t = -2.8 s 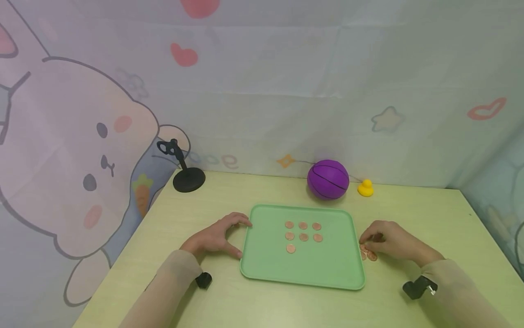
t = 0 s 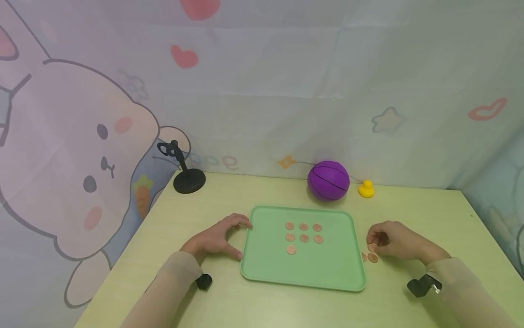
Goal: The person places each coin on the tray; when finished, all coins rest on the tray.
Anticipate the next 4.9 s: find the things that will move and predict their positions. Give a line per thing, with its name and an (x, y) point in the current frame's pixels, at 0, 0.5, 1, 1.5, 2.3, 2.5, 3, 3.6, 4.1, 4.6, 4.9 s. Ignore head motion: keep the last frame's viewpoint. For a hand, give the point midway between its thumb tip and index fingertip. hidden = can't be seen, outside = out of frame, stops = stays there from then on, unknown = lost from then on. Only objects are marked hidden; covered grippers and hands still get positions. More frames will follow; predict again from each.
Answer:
copper coin: (372, 247) (374, 244) (374, 245) (375, 245) (362, 238) (354, 236) (334, 239) (314, 246) (308, 249) stops
right hand: (362, 242) (363, 240) (361, 241) (363, 243) (352, 235) (344, 233) (326, 236) (307, 242) (304, 246) stops

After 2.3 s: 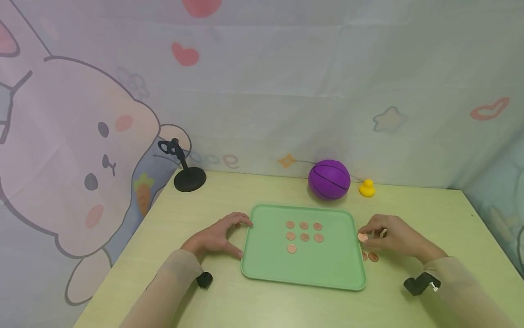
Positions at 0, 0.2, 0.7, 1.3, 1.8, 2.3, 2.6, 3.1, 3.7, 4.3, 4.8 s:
copper coin: (363, 237) (354, 236) (335, 238) (314, 245) (308, 248) stops
right hand: (353, 234) (345, 232) (326, 235) (308, 241) (304, 245) (301, 244) (301, 244) (319, 233) (348, 233) (361, 246) (361, 247)

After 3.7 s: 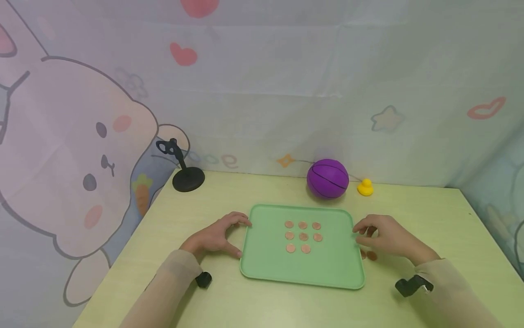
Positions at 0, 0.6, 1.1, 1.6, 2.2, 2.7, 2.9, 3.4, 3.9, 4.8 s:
right hand: (347, 232) (359, 245) (359, 246) (361, 248) (361, 248) (361, 247) (362, 247) stops

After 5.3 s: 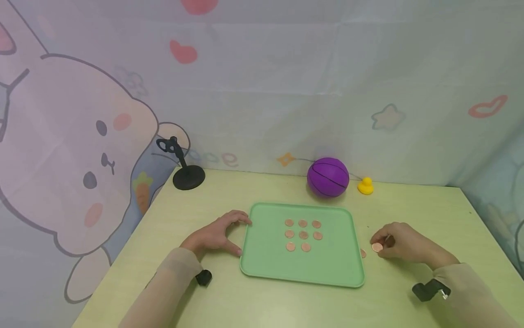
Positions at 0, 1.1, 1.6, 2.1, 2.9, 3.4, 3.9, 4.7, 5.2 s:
copper coin: (377, 247) (348, 238) (332, 241) (323, 245) (321, 247) stops
right hand: (365, 244) (340, 235) (324, 237) (316, 241) (315, 242) (314, 241) (339, 231) (356, 245) (353, 248)

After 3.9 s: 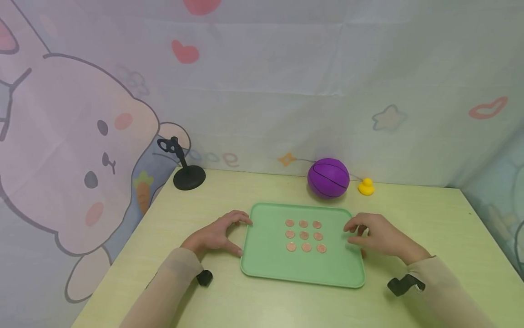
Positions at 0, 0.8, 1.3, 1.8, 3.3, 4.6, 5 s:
right hand: (339, 232) (356, 245) stops

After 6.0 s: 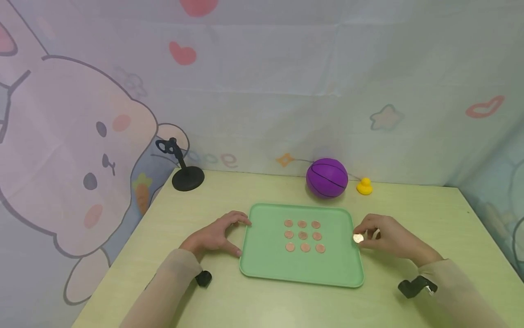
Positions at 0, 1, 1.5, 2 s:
copper coin: (358, 238) (301, 248) (292, 257) (293, 260)
right hand: (348, 235) (297, 247) (290, 253) (292, 256)

